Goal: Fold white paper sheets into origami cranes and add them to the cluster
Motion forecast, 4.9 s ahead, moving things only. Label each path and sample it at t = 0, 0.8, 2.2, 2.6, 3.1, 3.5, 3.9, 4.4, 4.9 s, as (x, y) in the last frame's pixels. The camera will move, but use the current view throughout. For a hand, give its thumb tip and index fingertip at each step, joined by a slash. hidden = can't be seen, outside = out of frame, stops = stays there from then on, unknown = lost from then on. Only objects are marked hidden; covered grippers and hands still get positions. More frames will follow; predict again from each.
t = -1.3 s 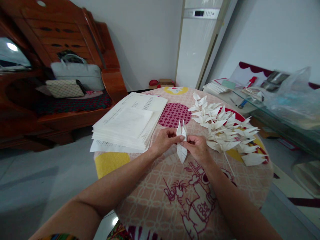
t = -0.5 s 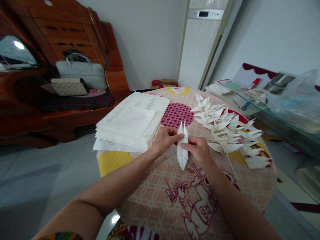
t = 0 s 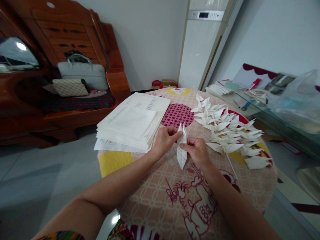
partly folded white paper crane: (182, 145) (181, 145) (181, 144) (183, 144) (181, 154) (179, 158) stops
left hand: (183, 133)/(179, 138) (181, 129)/(180, 133) (188, 140)/(184, 141) (189, 140)/(183, 142) (188, 151)/(186, 151) (187, 155)/(187, 153) (187, 152)/(185, 151) (188, 153)/(186, 152) (188, 154)/(187, 153)
right hand: (180, 145)/(184, 150) (180, 145)/(184, 151) (180, 145)/(186, 151) (181, 143)/(186, 150) (191, 140)/(190, 141) (191, 141)/(191, 143) (190, 137)/(189, 144) (188, 139)/(188, 145) (189, 139)/(190, 146)

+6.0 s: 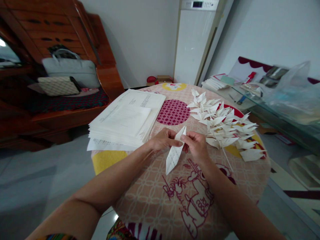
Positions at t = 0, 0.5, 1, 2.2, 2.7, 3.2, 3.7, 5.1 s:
partly folded white paper crane: (176, 150) (176, 150) (177, 151) (178, 124) (195, 128) (181, 136) (177, 143) (179, 137)
left hand: (184, 146)/(182, 146) (184, 146)/(182, 146) (185, 147)/(183, 147) (175, 123)/(171, 125) (181, 137)/(182, 132) (185, 134)/(177, 139) (183, 135)/(177, 138) (178, 128)/(176, 133)
right hand: (181, 136)/(183, 143) (181, 134)/(183, 141) (182, 133)/(183, 140) (182, 133)/(180, 131) (195, 129)/(196, 132) (179, 141)/(176, 142) (174, 145)/(179, 152) (178, 135)/(178, 140)

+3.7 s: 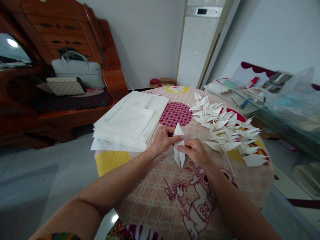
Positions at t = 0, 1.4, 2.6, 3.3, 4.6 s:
partly folded white paper crane: (179, 145) (182, 139) (183, 146) (181, 136) (181, 140)
left hand: (186, 137)/(179, 141) (181, 131)/(179, 135) (179, 140)/(179, 143) (176, 138)/(182, 137) (178, 140)/(180, 141)
right hand: (177, 148)/(182, 155) (181, 138)/(181, 143) (186, 141)/(185, 140) (181, 138)/(181, 136) (187, 143)/(181, 143)

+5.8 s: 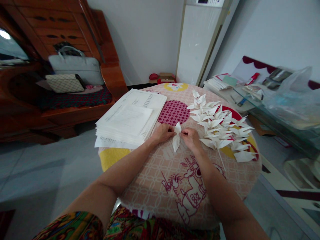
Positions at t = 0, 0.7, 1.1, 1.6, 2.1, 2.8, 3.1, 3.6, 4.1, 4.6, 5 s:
left hand: (175, 133)/(172, 136) (174, 135)/(174, 135) (174, 135)/(174, 136) (174, 132)/(173, 134) (176, 131)/(174, 133) (176, 130)/(174, 132) (176, 130)/(173, 133) (176, 130)/(173, 132) (176, 131)/(173, 132) (177, 132)/(180, 131) (175, 133)/(179, 130)

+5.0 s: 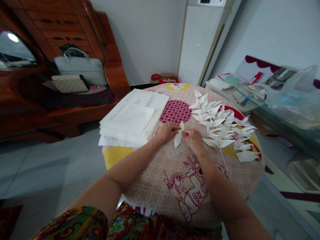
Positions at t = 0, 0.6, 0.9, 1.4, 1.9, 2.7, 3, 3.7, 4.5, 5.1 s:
partly folded white paper crane: (179, 134) (180, 134) (180, 133) (182, 135) (182, 138) (189, 127) (192, 126) (187, 127) (180, 141) (180, 137)
left hand: (177, 133)/(181, 129) (178, 133)/(178, 128) (182, 130)/(179, 125) (184, 132)/(182, 128) (183, 129)/(180, 134) (181, 126)/(177, 126) (181, 131)/(179, 133) (183, 129)/(181, 130) (176, 142)/(177, 142) (178, 142)/(178, 144)
right hand: (183, 133)/(182, 136) (183, 133)/(182, 134) (185, 129)/(184, 132) (184, 132)/(184, 137) (183, 134)/(187, 140) (186, 129)/(185, 130) (188, 128)/(188, 132) (184, 131)/(184, 135) (184, 143)/(180, 144) (183, 143)/(181, 144)

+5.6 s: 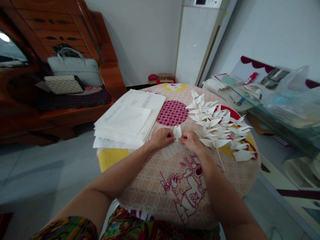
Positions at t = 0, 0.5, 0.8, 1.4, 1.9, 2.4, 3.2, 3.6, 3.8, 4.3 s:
left hand: (174, 139)/(172, 141) (173, 137)/(172, 139) (173, 136)/(171, 138) (173, 136)/(171, 138) (172, 137)/(172, 135) (173, 138)/(172, 130) (174, 135)/(171, 139) stops
right hand: (179, 139)/(182, 143) (179, 138)/(180, 141) (179, 137)/(180, 141) (179, 136)/(179, 138) (178, 136)/(179, 137) (179, 136)/(179, 136) (179, 136)/(179, 139) (179, 138)/(179, 142) (179, 137)/(179, 142) (178, 136)/(179, 139)

